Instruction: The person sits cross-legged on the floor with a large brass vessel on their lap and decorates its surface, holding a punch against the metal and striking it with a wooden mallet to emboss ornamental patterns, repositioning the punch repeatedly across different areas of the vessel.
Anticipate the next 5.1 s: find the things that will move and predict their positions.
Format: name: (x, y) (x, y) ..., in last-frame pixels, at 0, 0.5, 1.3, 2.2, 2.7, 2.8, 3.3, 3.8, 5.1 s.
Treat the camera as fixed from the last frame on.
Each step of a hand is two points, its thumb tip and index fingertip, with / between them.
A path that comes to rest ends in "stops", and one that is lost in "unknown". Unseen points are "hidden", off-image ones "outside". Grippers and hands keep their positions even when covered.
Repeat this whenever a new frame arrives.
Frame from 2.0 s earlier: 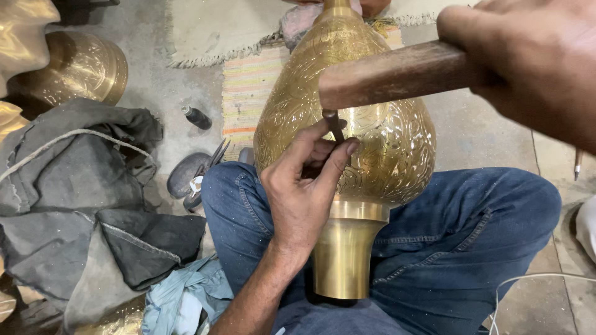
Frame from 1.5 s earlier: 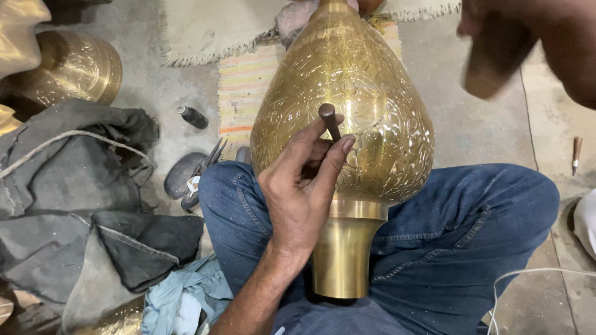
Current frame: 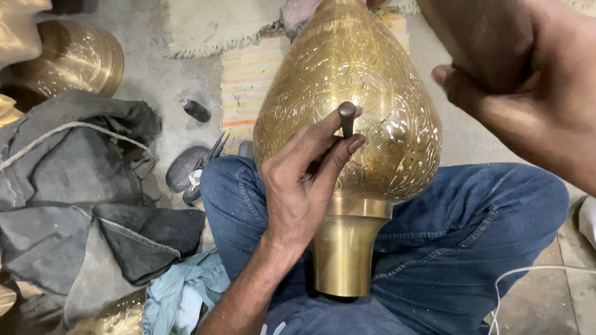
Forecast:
wooden mallet: (480, 37) (411, 94) (430, 63) (372, 35) (381, 48) outside outside outside (399, 19)
metal punch: (347, 122) (351, 135) (334, 108) (330, 119) (332, 115) (329, 107) (330, 106) (332, 106) (337, 107)
left hand: (355, 143)/(347, 107) (356, 148)/(352, 128) (349, 128)/(333, 104) (345, 129)/(327, 112) (346, 129)/(329, 107) (348, 126)/(328, 106) (349, 127)/(331, 102) (348, 129)/(330, 103) (351, 132)/(334, 103)
right hand: (441, 78)/(460, 53) (455, 95)/(468, 69) (458, 65)/(459, 37) (425, 26)/outside (435, 26)/(431, 11) (413, 29)/(419, 19) (441, 19)/(452, 13) (445, 31)/(458, 18) (448, 62)/(439, 37)

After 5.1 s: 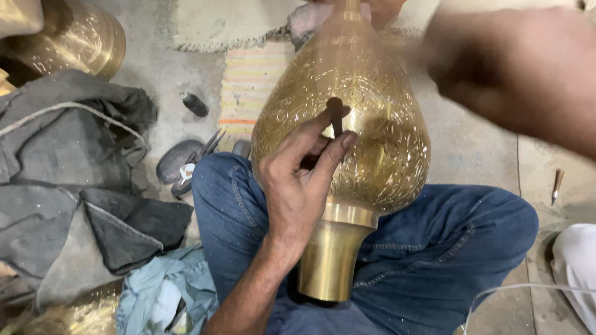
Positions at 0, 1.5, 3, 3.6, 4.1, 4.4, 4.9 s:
wooden mallet: (400, 42) (395, 80) (374, 84) (384, 23) (450, 29) (384, 84) (383, 84)
metal punch: (336, 117) (329, 135) (327, 133) (325, 128) (324, 128) (327, 134) (328, 134)
left hand: (346, 143)/(334, 113) (341, 151)/(332, 129) (340, 147)/(328, 124) (340, 150)/(328, 122) (337, 149)/(324, 121) (340, 148)/(326, 126) (339, 150)/(329, 122)
right hand: (442, 87)/(435, 63) (437, 89)/(453, 71) (429, 89)/(429, 67) (438, 65)/(436, 58) (430, 64)/(428, 55) (452, 87)/(452, 68) (435, 94)/(441, 69)

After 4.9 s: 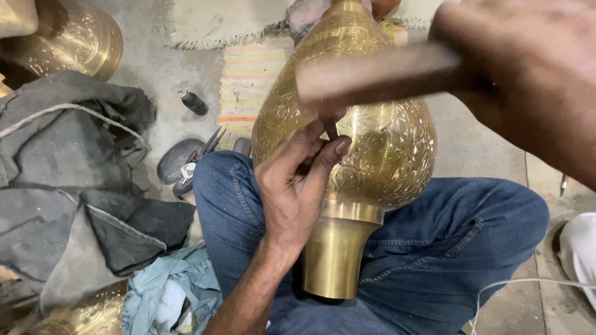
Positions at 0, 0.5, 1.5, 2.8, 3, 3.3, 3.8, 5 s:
wooden mallet: (386, 74) (409, 28) (429, 145) (488, 125) (430, 144) (419, 142) (582, 249) (515, 172)
metal punch: (331, 128) (322, 131) (224, 153) (242, 122) (339, 161) (353, 158) (367, 171) (385, 178)
left hand: (342, 144)/(332, 116) (333, 148)/(326, 119) (244, 151)/(226, 130) (271, 129)/(254, 103) (350, 176)/(345, 151) (357, 175)/(360, 150) (368, 190)/(374, 161) (375, 192)/(383, 170)
right hand: (441, 83)/(447, 57) (423, 90)/(433, 41) (445, 167)/(455, 148) (448, 149)/(457, 142) (443, 165)/(464, 149) (441, 166)/(455, 144) (561, 205)/outside (479, 160)/(499, 159)

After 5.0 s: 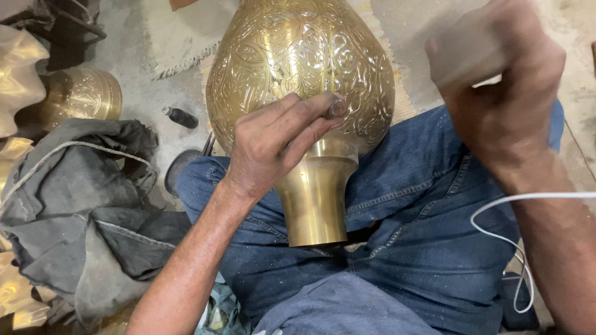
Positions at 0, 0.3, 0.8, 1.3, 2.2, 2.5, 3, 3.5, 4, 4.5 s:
wooden mallet: (475, 51) (389, 80) (394, 74) (476, 44) (499, 34) (401, 89) (415, 82) (503, 27) (489, 38) (423, 70)
metal punch: (335, 108) (316, 103) (324, 99) (339, 105) (344, 101) (337, 105) (344, 106) (352, 104) (304, 71) (339, 99)
left hand: (333, 127)/(327, 99) (330, 122)/(321, 101) (333, 122)/(325, 99) (331, 125)/(330, 94) (332, 124)/(335, 91) (332, 121)/(334, 92) (337, 125)/(347, 92) (337, 127)/(347, 87) (315, 95)/(314, 82) (329, 126)/(330, 90)
right hand: (433, 55)/(451, 44) (434, 58)/(444, 50) (435, 64)/(455, 46) (433, 66)/(449, 45) (441, 68)/(448, 54) (441, 71)/(451, 59) (438, 60)/(453, 55) (430, 61)/(442, 54) (459, 56)/(472, 42) (434, 69)/(436, 43)

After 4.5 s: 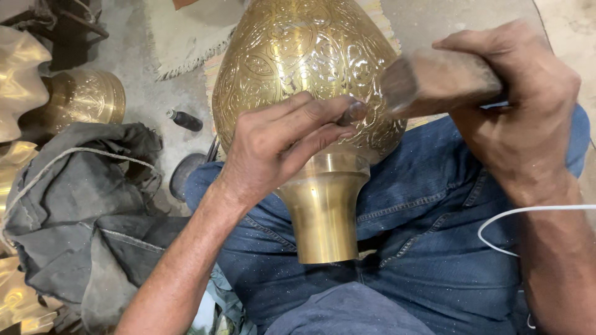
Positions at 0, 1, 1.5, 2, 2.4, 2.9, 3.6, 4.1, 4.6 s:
wooden mallet: (442, 82) (529, 52) (545, 38) (482, 58) (466, 62) (541, 48) (432, 85) (420, 95) (421, 94)
left hand: (342, 139)/(344, 103) (343, 138)/(347, 102) (349, 137)/(356, 103) (345, 141)/(352, 103) (344, 138)/(354, 102) (348, 134)/(358, 95) (351, 138)/(355, 100) (350, 134)/(352, 103) (351, 135)/(360, 101)
right hand: (454, 81)/(458, 55) (465, 49)/(478, 61) (482, 53)/(495, 45) (466, 49)/(477, 44) (444, 75)/(460, 68) (495, 60)/(497, 64) (472, 54)/(486, 57) (456, 69)/(469, 55) (460, 73)/(467, 61)

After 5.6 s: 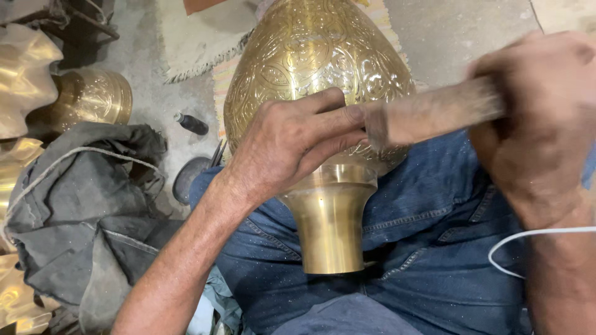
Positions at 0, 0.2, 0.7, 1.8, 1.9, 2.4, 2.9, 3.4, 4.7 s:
wooden mallet: (436, 113) (514, 81) (442, 115) (525, 117) (451, 133) (536, 134) (449, 158) (362, 105) (316, 68)
metal punch: (364, 129) (388, 121) (370, 129) (394, 134) (378, 139) (397, 146) (384, 166) (296, 144) (312, 133)
left hand: (365, 143)/(380, 116) (363, 147)/(385, 111) (367, 147)/(381, 117) (367, 157)/(392, 123) (370, 157)/(393, 126) (370, 162)/(402, 129) (346, 165)/(404, 153) (310, 144)/(295, 130) (328, 136)/(308, 129)
right hand: (482, 77)/(495, 74) (462, 88)/(476, 82) (465, 94)/(478, 87) (469, 96)/(487, 99) (479, 98)/(496, 99) (458, 89)/(480, 93) (444, 107)/(473, 90) (357, 163)/(397, 85) outside

